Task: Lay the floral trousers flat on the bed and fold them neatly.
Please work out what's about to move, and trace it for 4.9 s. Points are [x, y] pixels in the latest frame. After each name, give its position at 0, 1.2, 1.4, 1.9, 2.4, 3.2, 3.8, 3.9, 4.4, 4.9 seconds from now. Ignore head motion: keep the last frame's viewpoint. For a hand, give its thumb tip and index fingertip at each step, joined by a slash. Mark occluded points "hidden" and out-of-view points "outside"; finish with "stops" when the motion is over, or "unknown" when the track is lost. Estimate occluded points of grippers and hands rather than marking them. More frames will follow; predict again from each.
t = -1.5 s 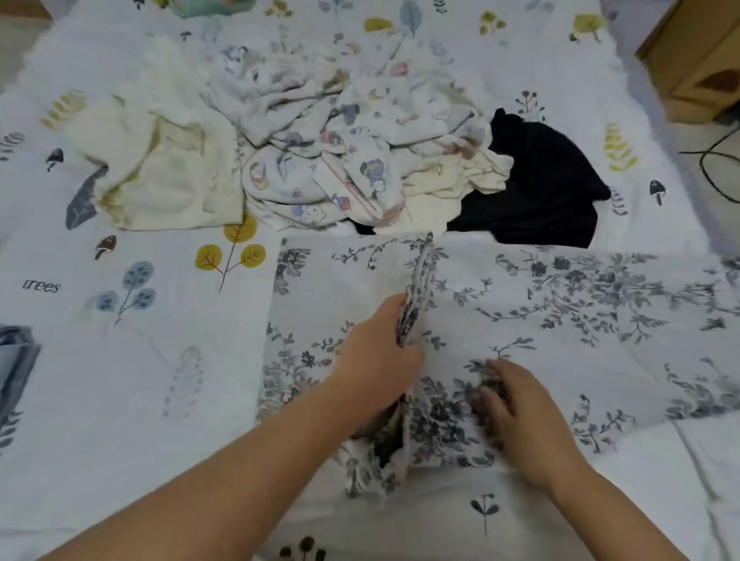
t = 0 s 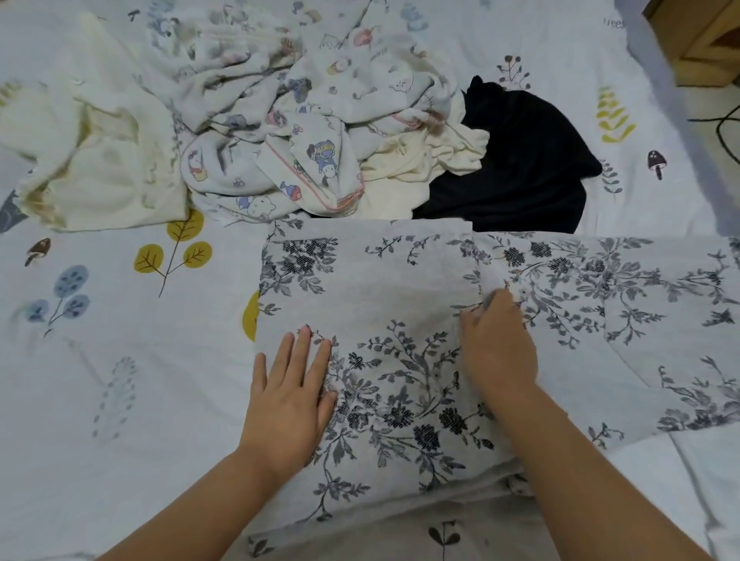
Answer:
grey floral trousers: [445, 359] [519, 369] [511, 377] [411, 366] [393, 371] [381, 378] outside outside hidden outside
left hand: [329, 377]/[319, 347] [368, 399]/[342, 354] [364, 404]/[343, 357] [222, 332]/[267, 352] [267, 377]/[254, 367] [289, 353]/[249, 324] [90, 461]/[24, 412] outside outside outside
right hand: [471, 308]/[488, 299] outside [700, 302]/[730, 309] [383, 442]/[366, 428] [371, 494]/[381, 424] [476, 373]/[511, 349] [369, 422]/[376, 367] [302, 433]/[309, 370] outside outside

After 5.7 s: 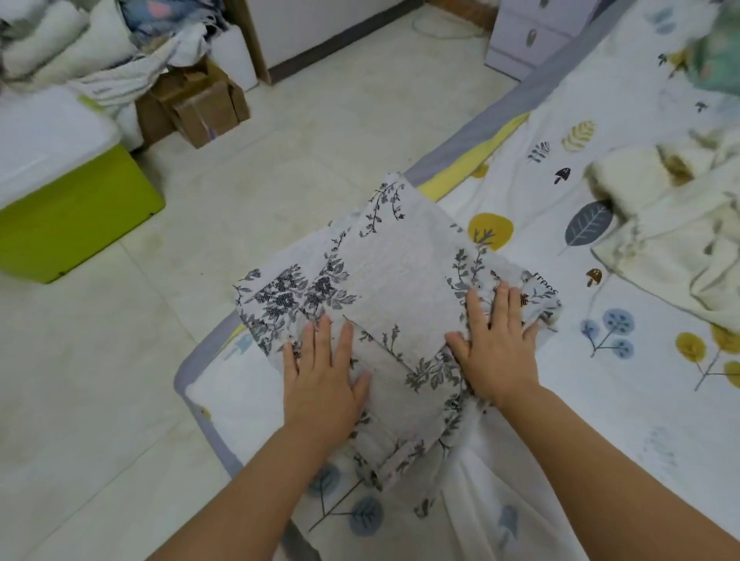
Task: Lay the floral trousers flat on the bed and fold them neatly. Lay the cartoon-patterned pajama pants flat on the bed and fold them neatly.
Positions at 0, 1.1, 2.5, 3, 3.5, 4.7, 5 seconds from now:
grey floral trousers: [393, 318] [678, 287] stops
left hand: [367, 368]/[344, 332] outside outside unknown
right hand: [450, 327]/[473, 285] outside unknown

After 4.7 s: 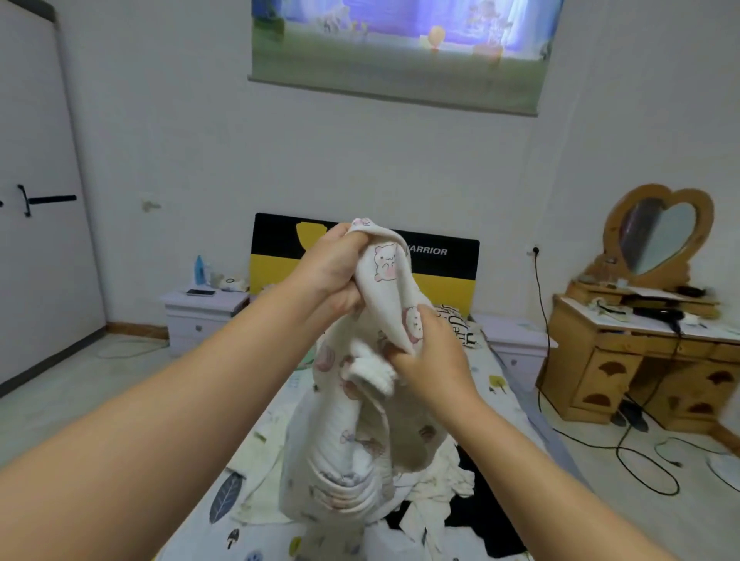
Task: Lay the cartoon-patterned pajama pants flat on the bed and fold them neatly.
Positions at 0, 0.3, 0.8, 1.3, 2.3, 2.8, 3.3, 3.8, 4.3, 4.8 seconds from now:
cartoon-patterned pajama pants: [358, 416] [379, 439] [337, 470] [359, 480] [334, 487] [356, 498] [359, 503] [402, 489] [518, 534] outside
left hand: [376, 233]/[379, 228] [396, 340]/[370, 289] [344, 308]/[350, 305] [311, 292]/[340, 288] [299, 328]/[285, 327] [300, 346]/[313, 340] [291, 321]/[292, 333] [349, 307]/[354, 316] [493, 351]/[487, 352] [578, 506]/[575, 501]
right hand: [387, 349]/[395, 312] [416, 324]/[422, 344] [387, 335]/[369, 366] [414, 425]/[418, 421] [434, 436]/[465, 455] [460, 411]/[464, 407] [468, 429]/[506, 469] [542, 400]/[580, 413] [699, 442]/[711, 461] outside

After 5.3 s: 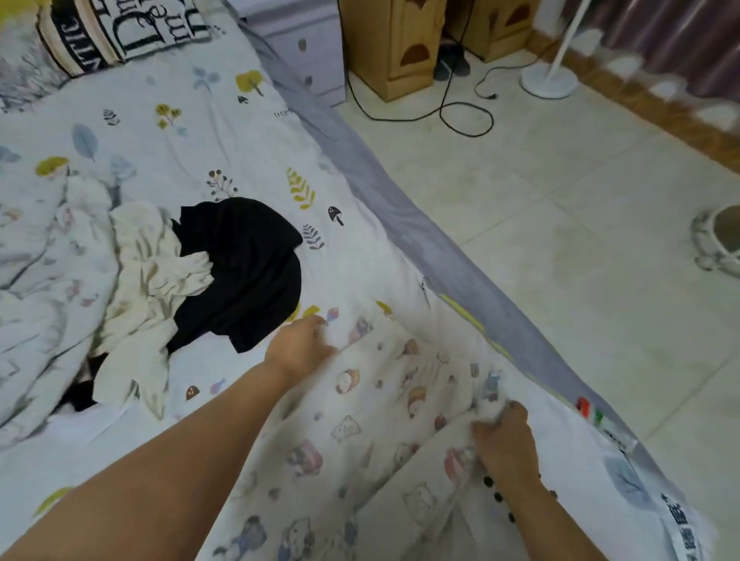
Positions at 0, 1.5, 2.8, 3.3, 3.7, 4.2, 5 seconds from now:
cartoon-patterned pajama pants: [364, 451] [272, 494] [138, 552] outside outside outside outside
left hand: [334, 346]/[319, 322] outside outside outside outside outside outside
right hand: [477, 421]/[497, 407] outside/[206, 541] [57, 532]/[66, 477] outside outside outside outside

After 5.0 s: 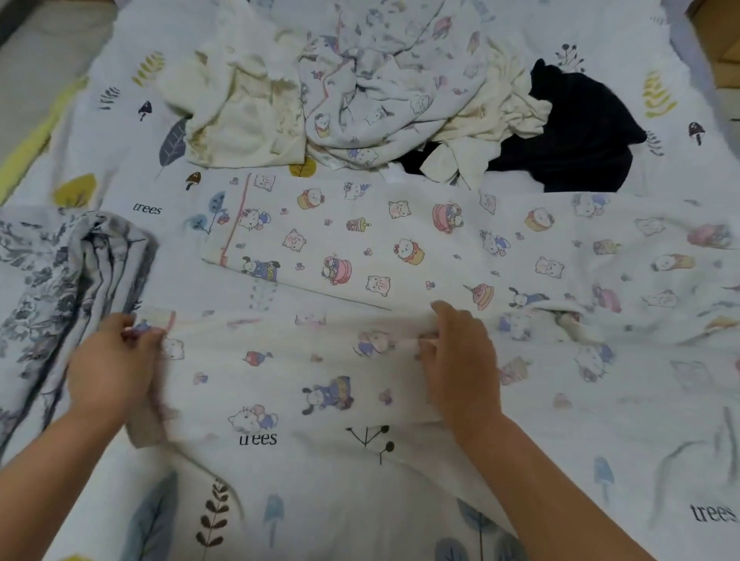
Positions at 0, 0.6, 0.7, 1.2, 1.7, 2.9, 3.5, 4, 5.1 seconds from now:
cartoon-patterned pajama pants: [462, 307] [464, 305] [467, 309] [471, 308] [545, 274] [521, 269] [548, 273] [539, 279] [431, 264]
left hand: [161, 324]/[138, 331] [343, 396]/[345, 368] [388, 365]/[392, 358] [571, 410]/[560, 354] [505, 271]/[516, 283] [469, 202]/[456, 197] [520, 208]/[524, 179] [522, 258]/[511, 267] [315, 285]/[317, 283]
right hand: [426, 342]/[436, 315] [475, 403]/[467, 391] [520, 415]/[509, 392] [730, 401]/[705, 352] outside [700, 222]/[722, 232] outside [676, 275]/[673, 280] [422, 220]/[414, 221]

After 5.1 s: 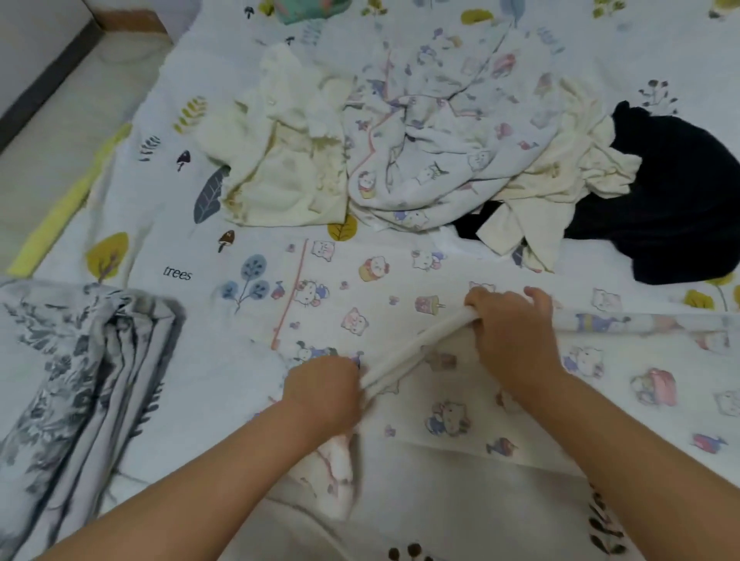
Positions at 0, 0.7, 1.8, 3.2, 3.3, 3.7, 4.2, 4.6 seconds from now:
cartoon-patterned pajama pants: [497, 376] [455, 339] [472, 354] [633, 391] [625, 392] [637, 396] [630, 385] [638, 392]
left hand: [353, 385]/[356, 377] [282, 276]/[267, 285] [232, 333]/[221, 346] [476, 368]/[478, 338] [471, 371]/[458, 338] [508, 387]/[470, 334] [680, 450]/[658, 391] [688, 471]/[657, 399]
right hand: [486, 319]/[476, 318] [479, 264]/[484, 270] [401, 369]/[418, 341] [573, 359]/[593, 334] [586, 370]/[640, 329] [541, 395]/[574, 346] outside outside

